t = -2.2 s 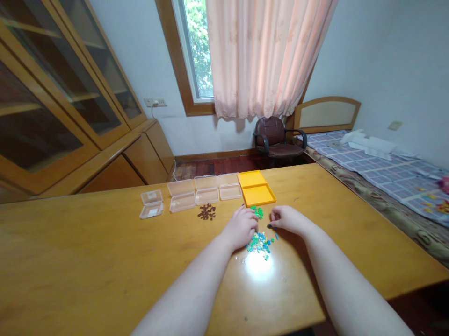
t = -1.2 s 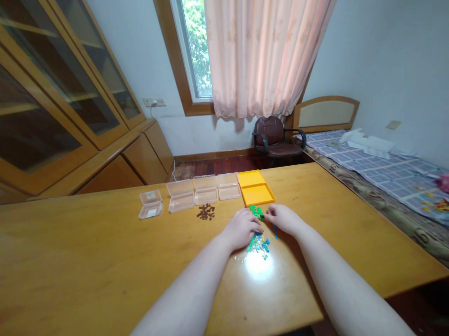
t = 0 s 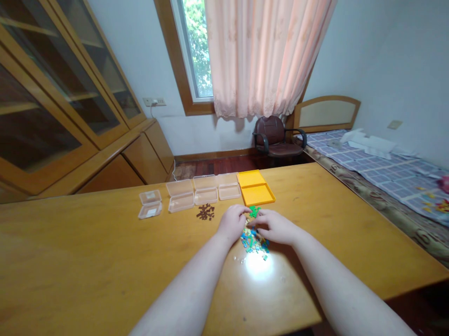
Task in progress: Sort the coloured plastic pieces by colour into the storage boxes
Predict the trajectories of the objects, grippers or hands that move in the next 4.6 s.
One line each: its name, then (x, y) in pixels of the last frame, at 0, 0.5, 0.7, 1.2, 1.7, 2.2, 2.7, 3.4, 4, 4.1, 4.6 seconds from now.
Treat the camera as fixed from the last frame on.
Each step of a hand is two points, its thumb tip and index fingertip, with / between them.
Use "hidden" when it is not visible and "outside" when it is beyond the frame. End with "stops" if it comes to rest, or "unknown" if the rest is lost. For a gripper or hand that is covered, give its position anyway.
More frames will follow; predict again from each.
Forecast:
left hand: (242, 216)/(251, 213) (244, 219)/(249, 222) (245, 220)/(250, 223) (247, 223)/(251, 229) (253, 231)/(255, 237) (260, 237)/(264, 240) (260, 237)/(264, 241) (255, 230)/(262, 232) (257, 233)/(262, 237) (257, 232)/(262, 236) (252, 227)/(259, 227)
right hand: (260, 231)/(248, 229) (256, 235)/(245, 232) (256, 233)/(246, 231) (262, 225)/(256, 227) (266, 234)/(268, 233) (272, 236)/(271, 231) (269, 240)/(271, 233) (267, 227)/(269, 226) (271, 229)/(261, 230) (271, 229)/(262, 231) (270, 236)/(267, 235)

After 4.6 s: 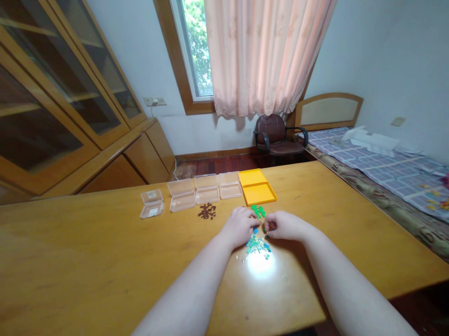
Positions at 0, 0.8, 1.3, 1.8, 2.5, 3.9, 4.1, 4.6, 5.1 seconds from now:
left hand: (254, 226)/(261, 226) (255, 227)/(264, 224) (261, 237)/(266, 243) (260, 237)/(266, 243) (259, 239)/(264, 247) (255, 235)/(256, 245) (254, 235)/(256, 244) (253, 230)/(257, 238) (252, 228)/(258, 234)
right hand: (272, 235)/(269, 234) (269, 241)/(268, 237) (273, 237)/(271, 232) (269, 244)/(269, 238) (270, 235)/(275, 233) (268, 227)/(275, 225) (270, 231)/(276, 227) (264, 236)/(269, 233) (265, 246)/(269, 239)

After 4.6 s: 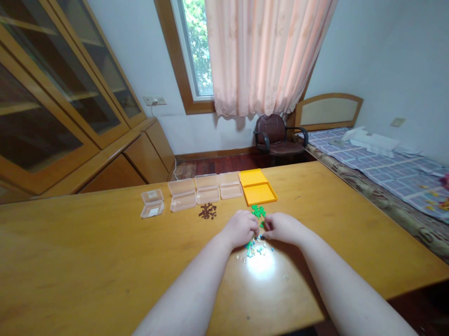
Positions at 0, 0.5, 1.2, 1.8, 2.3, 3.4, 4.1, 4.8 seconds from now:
left hand: (254, 229)/(258, 237) (253, 228)/(259, 234) (253, 226)/(261, 231) (243, 216)/(251, 212) (247, 219)/(254, 218) (242, 214)/(250, 210) (247, 218)/(255, 216) (249, 222)/(254, 224)
right hand: (265, 235)/(269, 232) (266, 246)/(270, 239) (266, 223)/(273, 223) (265, 218)/(268, 225) (265, 218)/(264, 222) (257, 226)/(253, 209) (267, 222)/(259, 223) (262, 226)/(259, 225)

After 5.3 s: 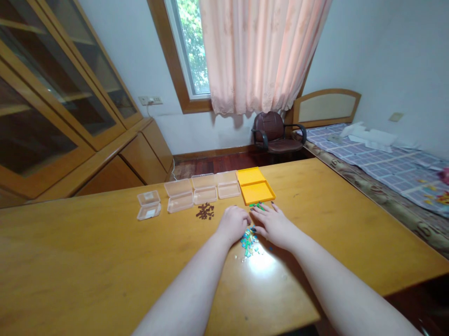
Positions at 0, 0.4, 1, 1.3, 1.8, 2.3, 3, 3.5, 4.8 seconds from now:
left hand: (245, 220)/(250, 224) (243, 212)/(250, 208) (248, 227)/(251, 222) (248, 226)/(249, 223) (244, 221)/(249, 220) (242, 223)/(250, 220) (248, 223)/(247, 223) (245, 229)/(248, 226) (242, 228)/(248, 221)
right hand: (255, 228)/(251, 213) (258, 227)/(249, 224) (260, 230)/(251, 229) (261, 228)/(254, 229) (259, 230)/(250, 229) (259, 231)/(249, 231) (262, 222)/(256, 221) (260, 233)/(257, 237) (256, 235)/(253, 240)

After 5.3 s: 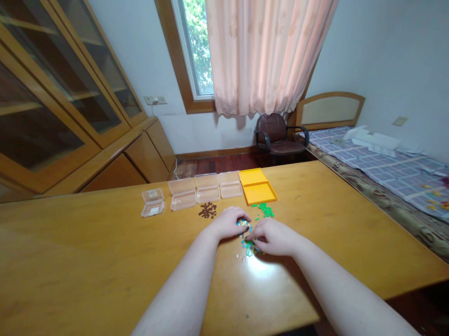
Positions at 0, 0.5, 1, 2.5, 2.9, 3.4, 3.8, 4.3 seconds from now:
left hand: (247, 229)/(250, 223) (247, 228)/(253, 226) (248, 228)/(250, 227) (243, 222)/(253, 221) (245, 222)/(254, 218) (244, 221)/(254, 216) (243, 218)/(251, 217) (241, 218)/(249, 218)

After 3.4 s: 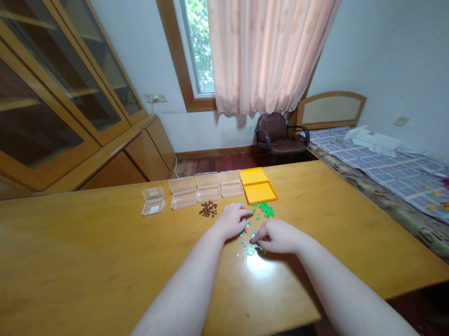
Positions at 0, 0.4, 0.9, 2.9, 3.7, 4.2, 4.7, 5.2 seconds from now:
left hand: (245, 220)/(255, 215) (244, 217)/(252, 217) (242, 217)/(250, 217) (242, 218)/(250, 221) (242, 219)/(252, 222) (244, 220)/(253, 221) (246, 220)/(253, 222) (256, 231)/(266, 237)
right hand: (263, 244)/(252, 245) (263, 225)/(254, 224) (268, 223)/(262, 226) (254, 250)/(249, 248) (266, 222)/(263, 221) (265, 239)/(268, 235) (266, 238)/(270, 230) (269, 215)/(275, 216)

